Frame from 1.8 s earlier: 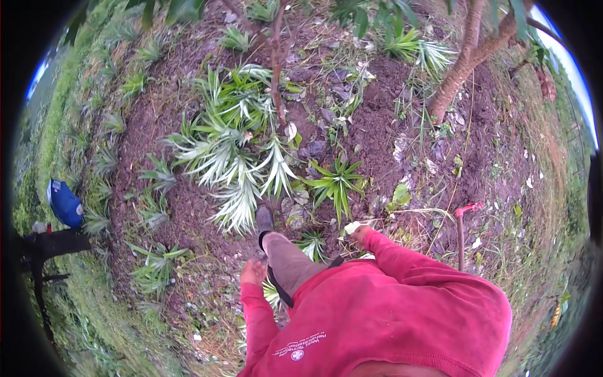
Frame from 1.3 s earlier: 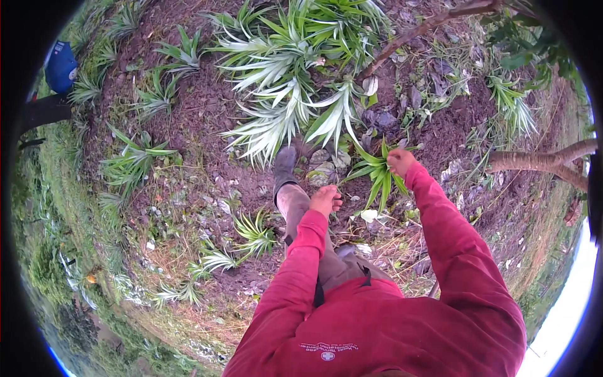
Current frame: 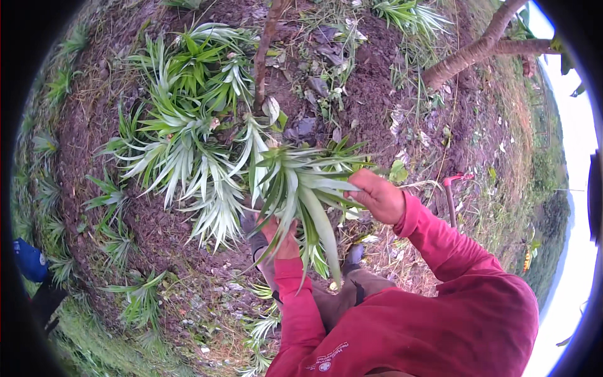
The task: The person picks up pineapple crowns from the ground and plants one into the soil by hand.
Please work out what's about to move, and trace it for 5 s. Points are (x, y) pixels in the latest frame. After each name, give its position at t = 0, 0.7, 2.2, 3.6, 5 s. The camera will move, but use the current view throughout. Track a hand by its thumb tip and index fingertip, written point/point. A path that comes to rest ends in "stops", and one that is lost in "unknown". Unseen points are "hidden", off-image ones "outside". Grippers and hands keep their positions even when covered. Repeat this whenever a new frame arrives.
green pineapple crown: (297, 184) (416, 136) (387, 64) stops
pale long-leaved pineapple crown: (253, 146) (253, 146) (263, 150) (417, 227) hidden
grey-green pineapple crown: hidden (179, 135) (179, 135) (188, 304) (319, 349)
left hand: (275, 227)/(261, 212) (404, 211)/(396, 186) (203, 149)/(193, 144) (205, 327)/(187, 322) (329, 353)/(325, 355)
right hand: (354, 195)/(350, 193) (438, 162)/(430, 156) (264, 162)/(276, 159) (433, 230)/(431, 225) (407, 193)/(409, 188)

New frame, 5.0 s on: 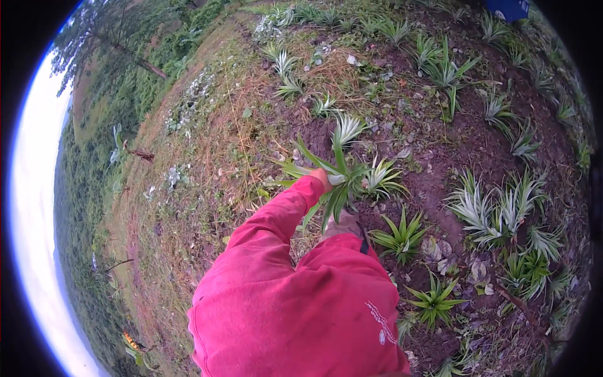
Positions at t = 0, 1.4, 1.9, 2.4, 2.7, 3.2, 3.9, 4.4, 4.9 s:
pale long-leaved pineapple crown: hidden (401, 310) (407, 240) (399, 213) (389, 165) (419, 251) (326, 331) outside outside
left hand: (332, 187)/(326, 178) (378, 161)/(377, 158) (392, 192)/(433, 185) (384, 190)/(394, 181) (371, 153)/(366, 154) (406, 223)/(418, 230) (371, 282)/(391, 289) (349, 185)/(355, 177) (332, 242)/(321, 229)
right hand: (399, 345)/(397, 347) (424, 295)/(427, 294) (409, 248)/(413, 245) (388, 259)/(401, 260) (350, 262)/(350, 266) (413, 275)/(409, 266) (323, 356)/(325, 349) outside outside

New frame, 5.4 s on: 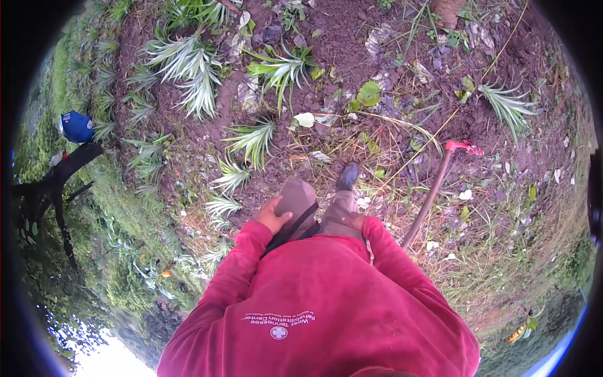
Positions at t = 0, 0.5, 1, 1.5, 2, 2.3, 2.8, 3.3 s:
bright green pineapple crown: (285, 70) (285, 70) (285, 70) (285, 70) (285, 70) (285, 70) (287, 52) (288, 52)
left hand: (292, 217)/(279, 198) (283, 193)/(291, 199) (305, 164)/(299, 159) (324, 118)/(315, 121) (314, 97)/(308, 107) (295, 85)/(281, 85) (289, 59)/(285, 54) (293, 56)/(285, 46)
right hand: (346, 216)/(356, 211) (345, 200)/(361, 194) (347, 132)/(371, 109) (356, 83)/(357, 72) (336, 61)/(332, 54) (311, 58)/(295, 43) (298, 63)/(285, 49) (295, 59)/(291, 49)

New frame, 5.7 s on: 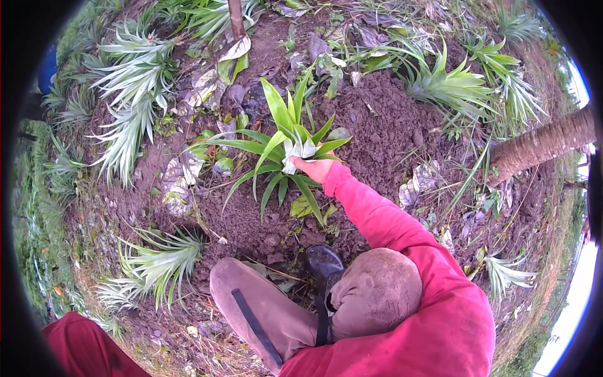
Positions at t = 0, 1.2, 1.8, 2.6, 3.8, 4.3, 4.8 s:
bright green pineapple crown: (294, 146) (298, 146) (298, 152) (281, 157) (262, 140) (272, 153) (277, 154)
dead grey leaf: hidden hidden hidden hidden (304, 138) (304, 138) (372, 190)
left hand: (70, 339)/(37, 253) (105, 363)/(98, 305) (237, 197)/(228, 192) (272, 185)/(268, 167) (295, 149)/(268, 132) (280, 151)/(275, 148) (279, 151)/(277, 149)
right hand: (293, 163)/(295, 136) (298, 157)/(301, 135) (301, 159)/(305, 134) (286, 168)/(288, 138) (278, 170)/(277, 142) (322, 131)/(313, 124) (390, 188)/(389, 183)

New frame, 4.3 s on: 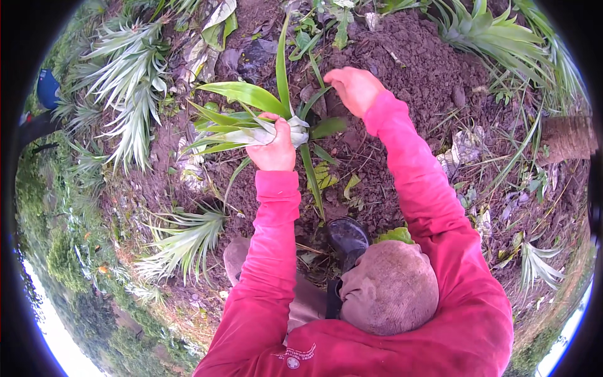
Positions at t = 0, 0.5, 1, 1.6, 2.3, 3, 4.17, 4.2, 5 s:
bright green pineapple crown: (269, 127) (274, 127) (280, 125) (276, 125) (274, 127) (268, 125) (288, 110) (290, 112) (303, 116)
dead grey leaf: (313, 100) (397, 168) hidden hidden hidden hidden hidden hidden hidden
left hand: (283, 120)/(277, 116) (282, 120)/(279, 117) (286, 118)/(283, 116) (288, 118)/(284, 116) (287, 117)/(283, 116) (291, 119)/(286, 114) (312, 145)/(275, 116) (306, 156)/(265, 126) (277, 178)/(274, 172)
right hand: (337, 87)/(326, 80) (422, 163)/(422, 156) (386, 34)/(412, 19) (399, 56)/(415, 41) (361, 90)/(392, 70) (335, 115)/(335, 89) (292, 139)/(290, 115) (293, 137)/(292, 116) (299, 133)/(298, 117)

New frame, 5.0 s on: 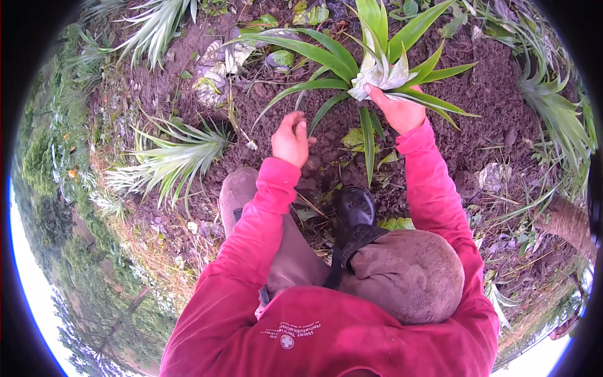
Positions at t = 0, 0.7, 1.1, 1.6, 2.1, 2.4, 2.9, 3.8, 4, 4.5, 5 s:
bright green pineapple crown: (382, 74) (379, 71) (371, 80) stops
green and silver pineapple crown: (184, 157) (184, 157) (184, 157) (184, 157) (178, 141) (175, 143) (196, 126) (205, 122) (205, 126) (212, 134) (228, 127)
left hand: (313, 121)/(310, 114) (344, 112)/(342, 91) (303, 162)/(298, 135) (212, 184)/(201, 182) (187, 141)/(180, 142) (206, 140)/(192, 132) (221, 143)/(199, 126) (192, 149)/(186, 143) (211, 143)/(207, 134) (218, 141)/(217, 134) (216, 151)/(214, 141)
right hand: (370, 88)/(374, 72) (368, 88)/(375, 70) (421, 183)/(431, 156) (475, 233)/(449, 205) (209, 145)/(198, 108) (196, 161)/(181, 125) (202, 136)/(201, 113) (205, 131)/(210, 107) (204, 137)/(208, 114) (210, 154)/(208, 123) (251, 133)/(263, 104)

